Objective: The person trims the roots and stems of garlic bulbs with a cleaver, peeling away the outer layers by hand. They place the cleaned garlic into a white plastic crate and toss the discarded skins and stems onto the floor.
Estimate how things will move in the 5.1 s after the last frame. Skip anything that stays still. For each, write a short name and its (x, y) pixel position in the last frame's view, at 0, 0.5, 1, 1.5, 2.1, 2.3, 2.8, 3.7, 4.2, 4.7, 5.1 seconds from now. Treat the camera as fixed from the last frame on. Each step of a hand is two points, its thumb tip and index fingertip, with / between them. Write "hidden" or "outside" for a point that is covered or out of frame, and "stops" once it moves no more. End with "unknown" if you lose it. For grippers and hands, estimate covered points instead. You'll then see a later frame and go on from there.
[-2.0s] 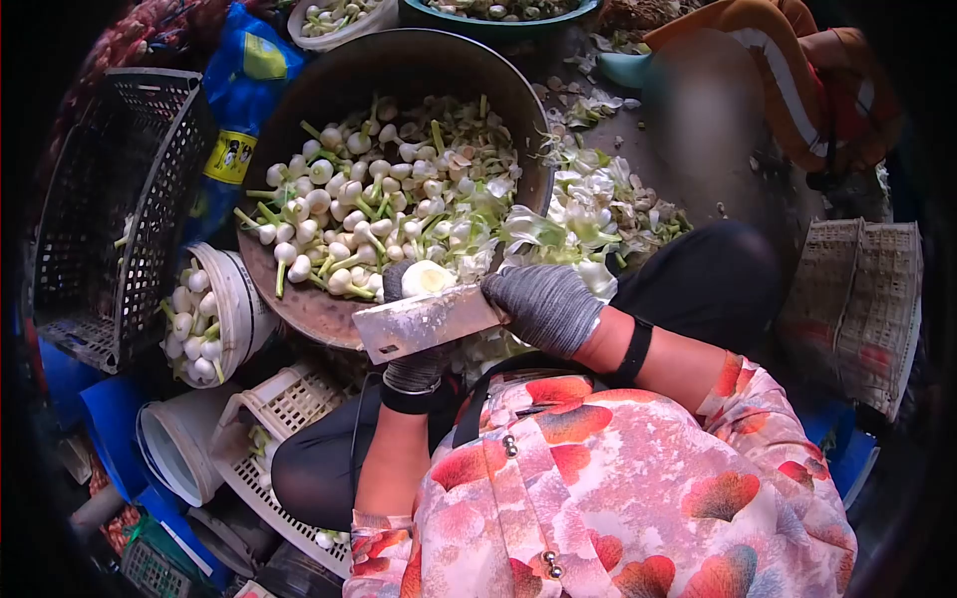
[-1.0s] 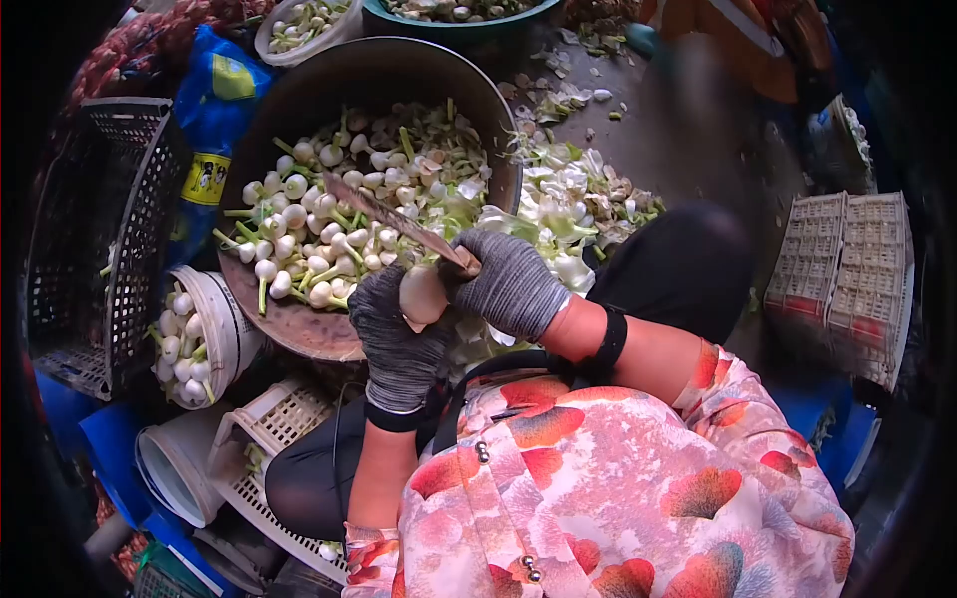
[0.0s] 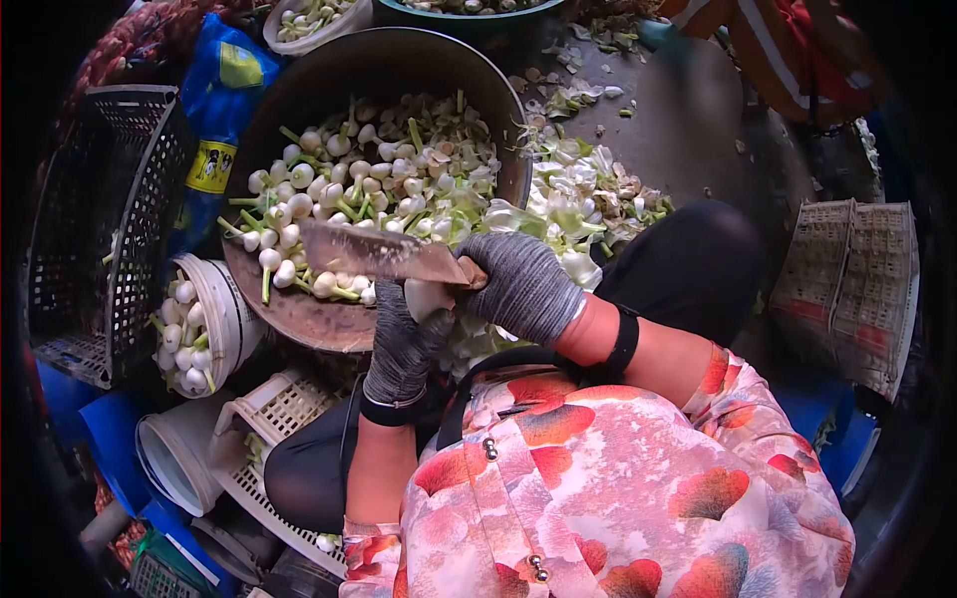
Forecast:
steel cleaver: (389, 254) (460, 185) (452, 186) (462, 179) (447, 219) (479, 209) (461, 173) (598, 61) (562, 82) (406, 242) (404, 307)
large white garlic bulb: (428, 296) (440, 291) (443, 293) (412, 298) (206, 591) hidden hidden hidden hidden hidden hidden
small white garlic bulb: hidden hidden hidden hidden hidden hidden hidden hidden (437, 239) (419, 233) (413, 267)
handful of garlic skins: hidden hidden hidden hidden hidden hidden (463, 220) (545, 210) hidden hidden hidden
left hand: (451, 311)/(415, 262) (458, 316)/(424, 254) (458, 311)/(423, 260) (370, 291)/(403, 269) (154, 431)/(147, 401) (274, 246)/(287, 240) (467, 214)/(446, 201) (525, 197)/(525, 174) (444, 247)/(431, 229) (445, 274)/(434, 240) (439, 300)/(429, 263)
right hand: (457, 297)/(461, 271) (457, 282)/(461, 273) (458, 269)/(474, 264) (445, 283)/(459, 276) (493, 272)/(505, 255) (520, 250)/(546, 239) (497, 218)/(514, 209) (544, 129)/(544, 129) (531, 153)/(530, 153) (481, 255)/(476, 233) (482, 294)/(480, 282)

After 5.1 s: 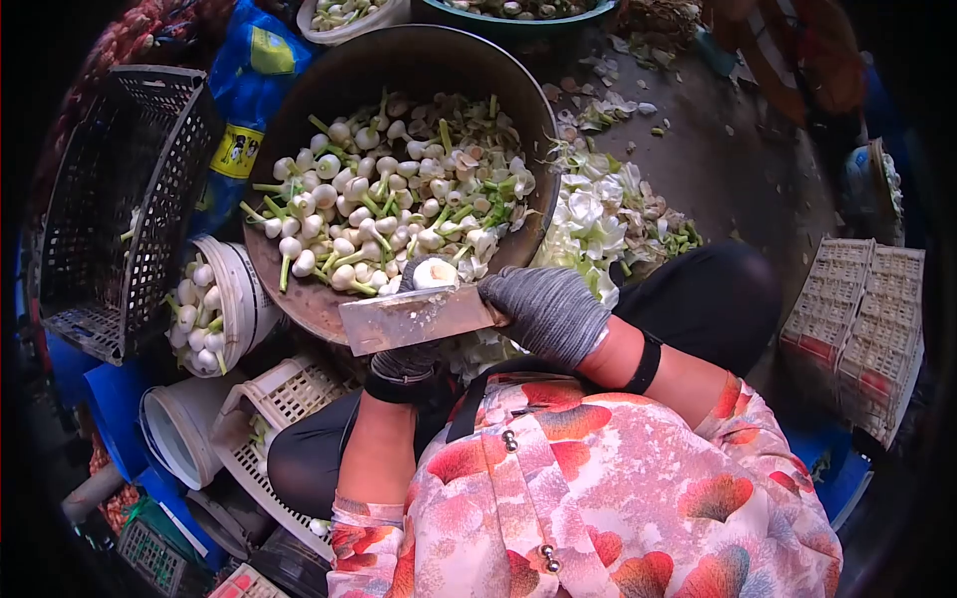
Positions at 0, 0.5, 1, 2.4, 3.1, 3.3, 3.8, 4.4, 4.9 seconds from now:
steel cleaver: (422, 318) (465, 254) (470, 193) (448, 201) (501, 183) (485, 191) (532, 169) (504, 238) (485, 174)
small white garlic bulb: (434, 277) (438, 305) (458, 295) (449, 295) (451, 288) (455, 289) (445, 276) (458, 289) (443, 281)
left hand: (457, 310)/(450, 274) (473, 325)/(445, 283) (481, 315)/(447, 250) (438, 283)/(436, 265) (473, 284)/(460, 267) (453, 267)/(453, 262) (452, 283)/(438, 251) (420, 274)/(464, 267) (462, 279)/(464, 268)
right hand: (499, 313)/(498, 301) (519, 283)/(525, 270) (468, 289)/(468, 274) (446, 301)/(465, 269) (474, 264)/(478, 274) (463, 277)/(469, 287) (499, 243)/(498, 257) (483, 264)/(500, 253) (476, 264)/(479, 257)

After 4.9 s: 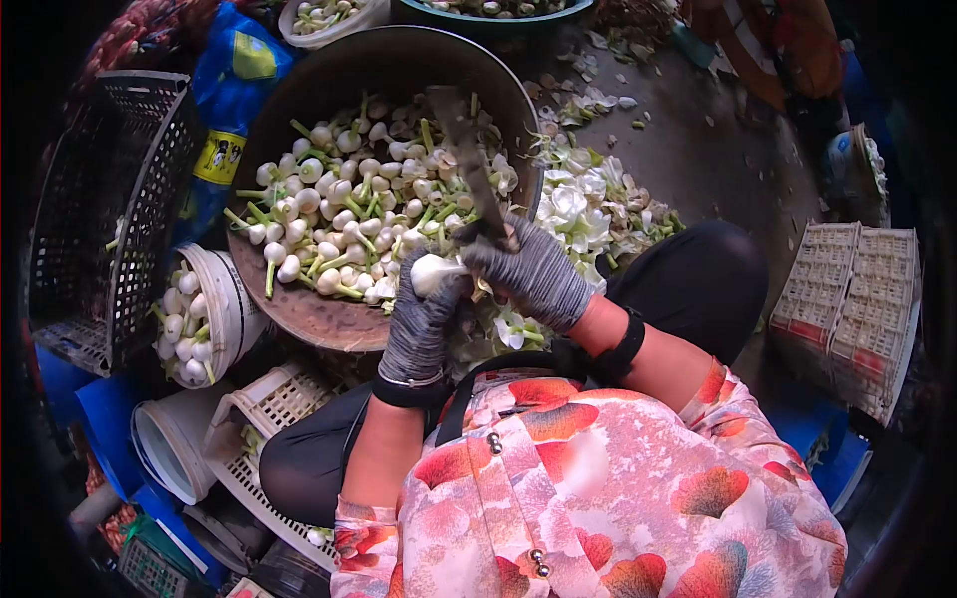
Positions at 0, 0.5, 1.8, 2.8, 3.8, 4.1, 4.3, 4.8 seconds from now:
steel cleaver: (470, 164) (492, 166) (479, 171) (404, 242) (455, 176) (451, 167) (404, 228) (527, 128)
left hand: (450, 271)/(451, 262) (383, 258)/(403, 273) (401, 270)/(422, 239) (456, 294)/(434, 249) (466, 287)/(433, 242) (452, 282)/(416, 241) (458, 279)/(425, 246) (447, 284)/(422, 235)
right hand: (463, 254)/(466, 249) (462, 247)/(470, 261) (464, 251)/(471, 246) (470, 279)/(470, 245) (478, 254)/(492, 239) (478, 248)/(489, 229) (467, 274)/(475, 243) (525, 204)/(530, 193)

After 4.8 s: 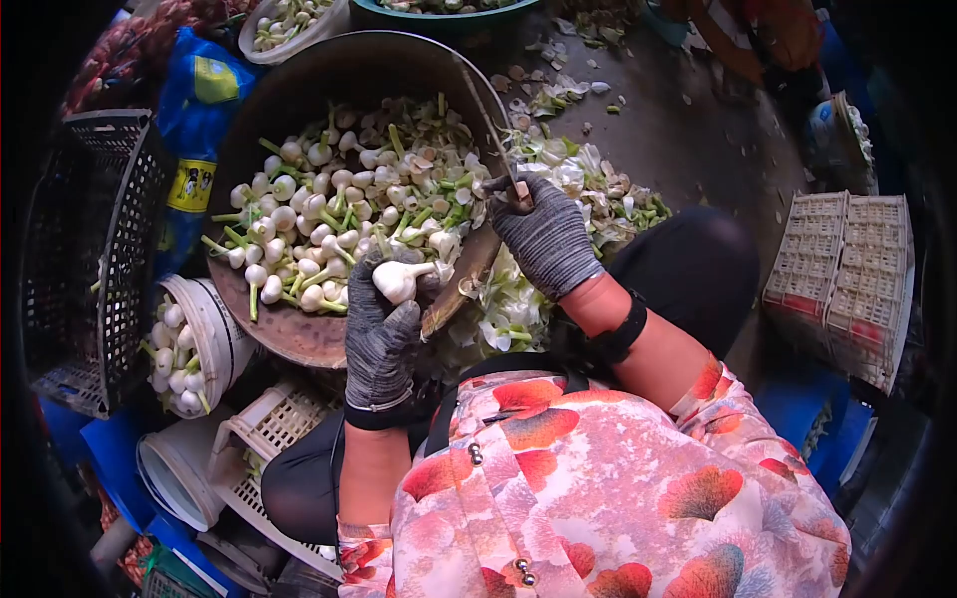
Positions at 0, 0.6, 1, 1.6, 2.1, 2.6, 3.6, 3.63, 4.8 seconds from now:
steel cleaver: (490, 127) (441, 251) (378, 275) (429, 213) (381, 260) (422, 186) (410, 174) (409, 173) (466, 148)
small white garlic bulb: (395, 281) (395, 308) (419, 311) (413, 338) (407, 320) (396, 303) (389, 267) (388, 265) (418, 266)
left hand: (417, 303)/(390, 252) (341, 282)/(386, 278) (437, 307)/(425, 272) (379, 308)/(401, 309) (402, 307)/(406, 290) (405, 316)/(390, 275) (397, 282)/(388, 242) (394, 279)/(391, 240) (399, 284)/(418, 237)
right hand: (495, 208)/(499, 195) (432, 291)/(447, 279) (451, 314)/(454, 285) (443, 306)/(451, 298) (433, 325)/(440, 301) (422, 263)/(434, 286) (406, 262)/(422, 246) (407, 262)/(424, 244) (444, 246)/(444, 241)

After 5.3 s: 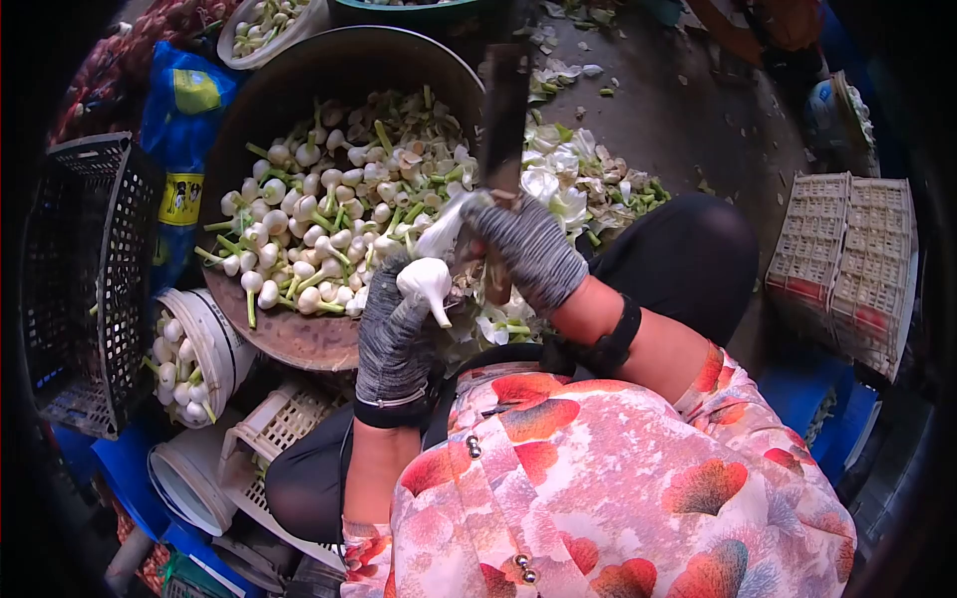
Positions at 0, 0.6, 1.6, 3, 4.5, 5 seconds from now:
steel cleaver: (504, 123) (452, 222) (498, 125) (469, 146) (475, 142) (391, 207)
small white garlic bulb: (425, 281) (386, 262) (405, 269) (466, 252) (93, 317) (93, 317)
left hand: (419, 294)/(417, 255) (377, 279)/(378, 252) (392, 303)/(391, 257) (439, 300)/(450, 258) (406, 200)/(393, 179) (405, 222)/(401, 208)
right hand: (465, 207)/(463, 218) (437, 268)/(440, 235) (465, 211)/(472, 208) (462, 213)/(471, 210) (450, 197)/(463, 195) (440, 247)/(449, 221)

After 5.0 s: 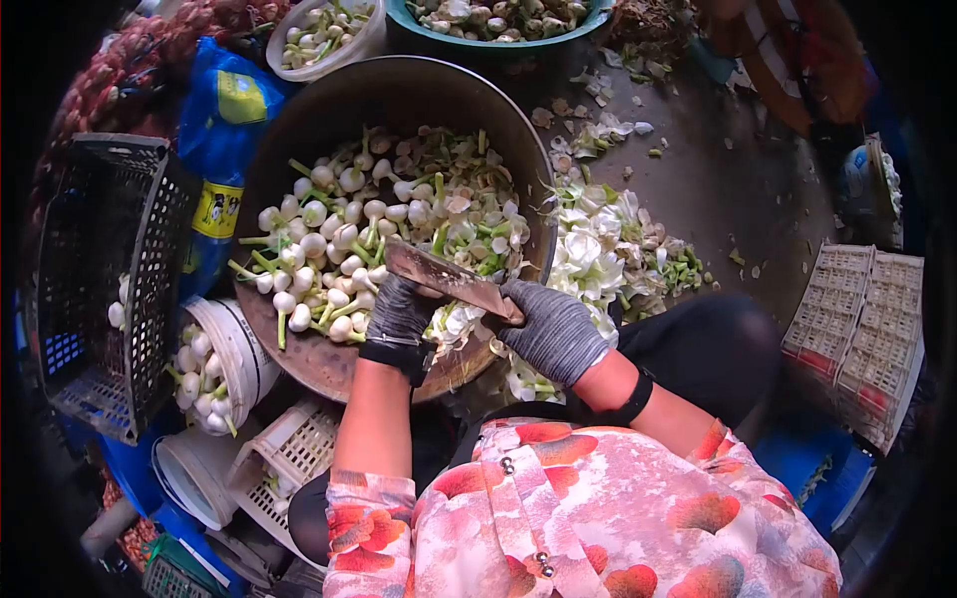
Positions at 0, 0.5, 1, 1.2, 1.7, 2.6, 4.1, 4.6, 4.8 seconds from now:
steel cleaver: (447, 280) (482, 283) (452, 336) (435, 362) (469, 276) (424, 402) (495, 338) (534, 267) (542, 233)
garlic bulb with green stem: (429, 289) (420, 389) (417, 365) (430, 367) (452, 385) (431, 362) (439, 383) (442, 374) (435, 363)
left hand: (454, 284)/(450, 268) (422, 386)/(421, 343) (380, 354)/(410, 341) (388, 349)/(420, 340) (462, 390)/(453, 359) (456, 388)/(421, 346) (477, 399)/(430, 360) (475, 389)/(421, 346) (466, 384)/(417, 334)
right hand: (492, 327)/(502, 300) (504, 343)/(518, 325) (492, 391)/(499, 368) (486, 410)/(489, 382) (472, 375)/(480, 353) (501, 396)/(497, 383) (487, 366)/(497, 344) (519, 317)/(529, 308) (531, 312)/(534, 293)

